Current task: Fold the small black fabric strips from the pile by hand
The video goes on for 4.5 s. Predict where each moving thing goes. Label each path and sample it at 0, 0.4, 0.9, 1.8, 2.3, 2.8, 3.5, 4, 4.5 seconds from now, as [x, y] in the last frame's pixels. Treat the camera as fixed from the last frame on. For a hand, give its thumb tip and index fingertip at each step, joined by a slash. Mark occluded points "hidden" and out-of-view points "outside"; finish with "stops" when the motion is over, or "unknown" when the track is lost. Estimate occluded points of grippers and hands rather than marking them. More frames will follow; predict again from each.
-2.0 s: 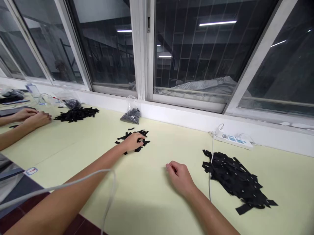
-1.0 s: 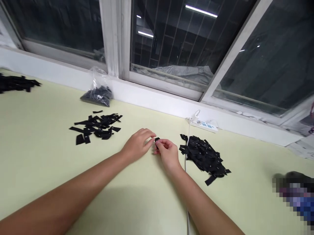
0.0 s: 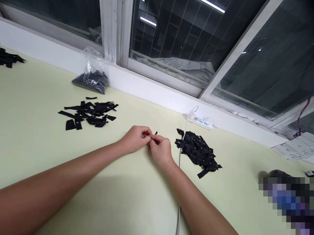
left hand: [148, 138]/[152, 140] [148, 138]/[153, 140] [148, 138]/[153, 139] [151, 135]/[153, 134] [151, 131]/[151, 132] [151, 129]/[150, 135] [144, 128]/[150, 125] [149, 132]/[151, 131] [151, 132]/[153, 133]
right hand: [150, 140]/[145, 136] [151, 141]/[145, 137] [151, 141]/[145, 137] [153, 137]/[152, 138] [153, 136]/[152, 139] [155, 134]/[154, 138] stops

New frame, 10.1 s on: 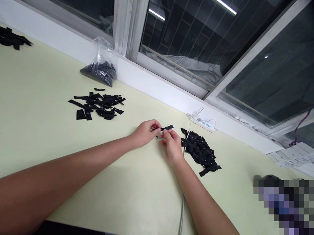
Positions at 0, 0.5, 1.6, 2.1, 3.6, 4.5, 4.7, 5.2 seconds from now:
black fabric strip: [166, 129] [166, 129] [166, 129] [162, 124] [161, 136] [163, 131] stops
left hand: [161, 130]/[161, 130] [162, 130]/[161, 130] [161, 131]/[161, 130] [157, 123]/[160, 125] [160, 132]/[162, 134] stops
right hand: [163, 129]/[164, 134] [163, 130]/[164, 134] [172, 132]/[171, 132] [159, 137]/[157, 136] [165, 131]/[168, 129] [162, 133]/[165, 129] stops

